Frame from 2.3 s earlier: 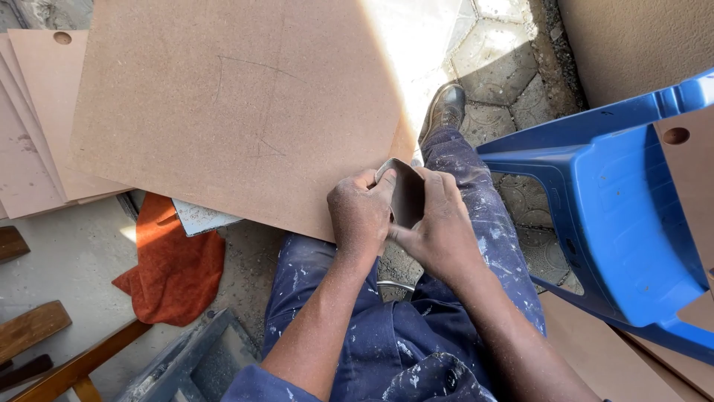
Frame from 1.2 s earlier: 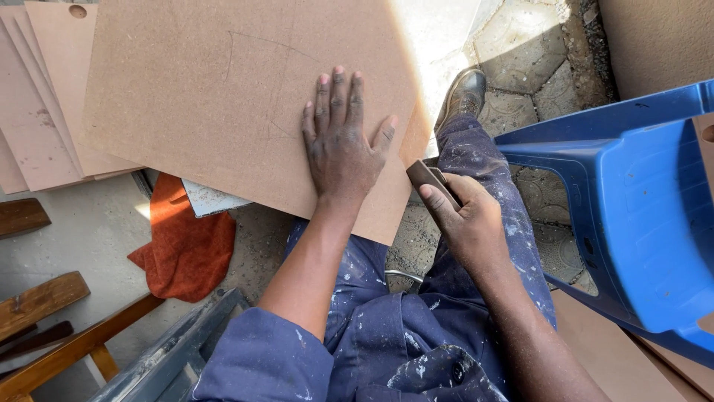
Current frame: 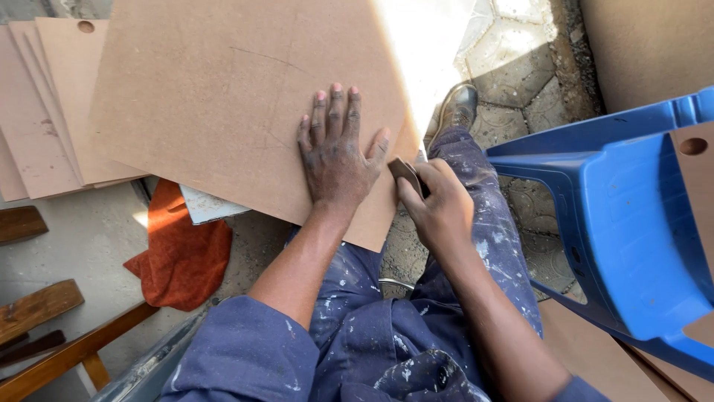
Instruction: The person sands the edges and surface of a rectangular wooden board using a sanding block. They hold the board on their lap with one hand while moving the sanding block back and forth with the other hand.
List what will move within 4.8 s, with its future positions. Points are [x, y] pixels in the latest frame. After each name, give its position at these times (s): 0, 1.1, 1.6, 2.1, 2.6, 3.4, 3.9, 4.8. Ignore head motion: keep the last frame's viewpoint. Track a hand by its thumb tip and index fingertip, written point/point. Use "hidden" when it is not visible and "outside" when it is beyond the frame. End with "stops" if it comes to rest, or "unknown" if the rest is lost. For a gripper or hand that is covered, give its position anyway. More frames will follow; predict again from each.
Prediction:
folded sandpaper sanding block: [406, 178] [403, 187] [407, 196] [409, 192] [404, 187] [407, 186] [405, 181] [390, 184]
right hand: [398, 179]/[405, 174] [399, 191]/[397, 186] [401, 201]/[401, 192] [402, 192]/[400, 190] [399, 191]/[397, 185] [401, 191]/[397, 184] [398, 185]/[397, 180] [386, 198]/[394, 178]

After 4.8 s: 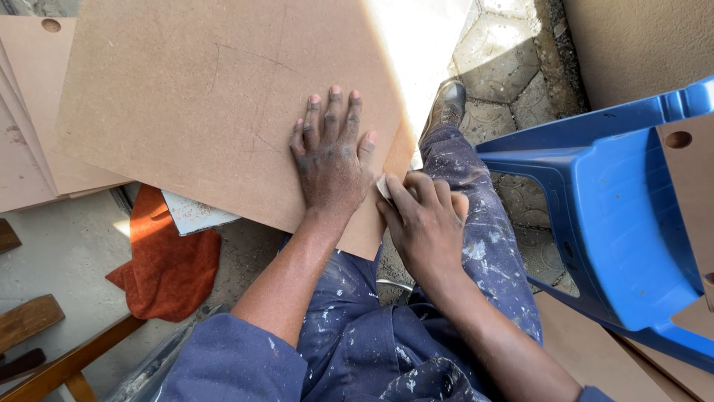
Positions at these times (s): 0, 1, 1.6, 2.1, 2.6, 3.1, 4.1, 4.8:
folded sandpaper sanding block: [386, 190] [439, 175] [386, 189] [408, 219] [428, 188] [422, 160] [410, 140] [423, 97]
left hand: [372, 134]/[357, 97] [386, 168]/[355, 103] [362, 98]/[344, 79] [363, 99]/[344, 79] [363, 97]/[344, 79] [362, 96]/[342, 76] [389, 103]/[355, 48] [399, 84]/[375, 36]
right hand: [382, 204]/[390, 183] [411, 189]/[458, 154] [388, 204]/[380, 179] [409, 218]/[394, 203] [427, 185]/[423, 180] [428, 156]/[442, 139] [414, 148]/[420, 155] [424, 104]/[439, 120]

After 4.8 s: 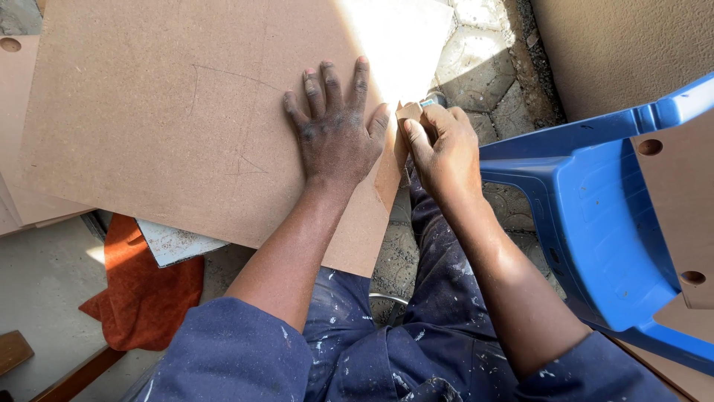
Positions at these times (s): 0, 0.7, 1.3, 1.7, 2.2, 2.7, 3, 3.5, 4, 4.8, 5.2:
folded sandpaper sanding block: [411, 118] [393, 187] [415, 126] [402, 171] [404, 203] [423, 172] [422, 196] [444, 121] [431, 152] [444, 119] [435, 132]
right hand: [412, 125]/[428, 141] [387, 196]/[383, 191] [402, 131]/[407, 142] [395, 181]/[394, 179] [420, 227]/[385, 198] [417, 194]/[385, 176] [411, 227]/[384, 208] [391, 195]/[393, 180] [423, 186]/[398, 166] [427, 152]/[410, 144] [403, 175]/[394, 143]

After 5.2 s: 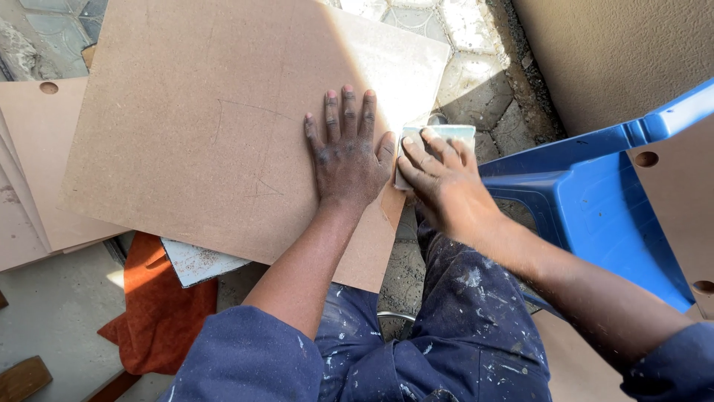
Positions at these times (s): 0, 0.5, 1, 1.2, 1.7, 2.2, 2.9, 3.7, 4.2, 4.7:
folded sandpaper sanding block: [436, 151] [422, 167] [432, 137] [403, 198] [413, 210] [420, 207] [416, 204] [420, 171] [423, 215] [414, 213]
right hand: [408, 191]/[398, 162] [392, 172]/[438, 130] [408, 134]/[427, 116] [387, 206]/[411, 206] [390, 204]/[411, 192] [389, 202]/[416, 185] [384, 205]/[419, 181] [397, 161]/[424, 156] [394, 217]/[423, 200] [387, 210]/[426, 194]

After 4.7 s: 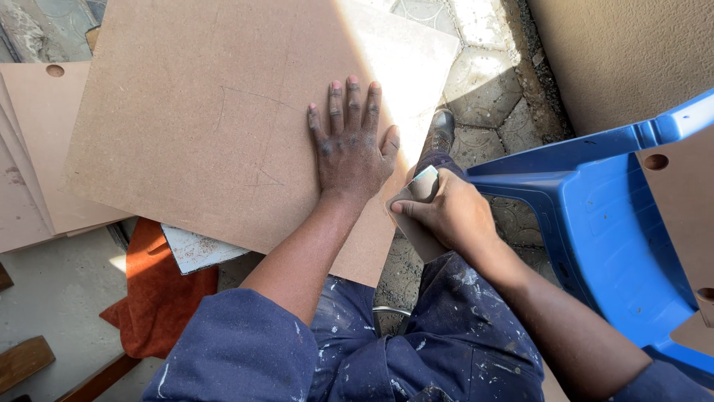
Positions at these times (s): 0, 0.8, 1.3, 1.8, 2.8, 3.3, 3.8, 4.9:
folded sandpaper sanding block: [417, 211] [416, 205] [420, 200] [427, 185] [414, 206] [424, 191] [440, 144] [423, 185]
right hand: [390, 207]/[430, 192] [394, 204]/[428, 186] [393, 201]/[425, 185] [401, 179]/[428, 166] [393, 199]/[425, 192] [395, 188]/[426, 176] [416, 135]/[454, 126] [404, 169]/[438, 165]

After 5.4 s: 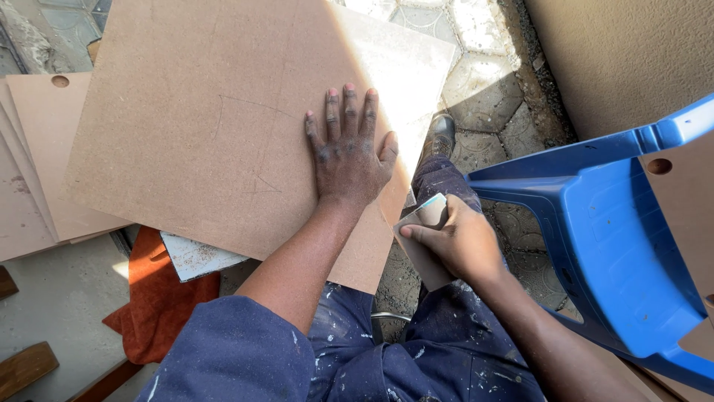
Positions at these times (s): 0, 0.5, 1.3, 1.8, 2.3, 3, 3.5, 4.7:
folded sandpaper sanding block: [424, 237] [417, 211] [405, 206] [405, 205] [416, 151] [408, 202] [407, 187] [416, 221]
right hand: [401, 230]/[436, 217] [431, 226]/[431, 209] [401, 205]/[416, 211] [412, 214]/[420, 208] [413, 150]/[425, 159] [396, 200]/[411, 200] [408, 186]/[421, 194] [403, 224]/[423, 229]

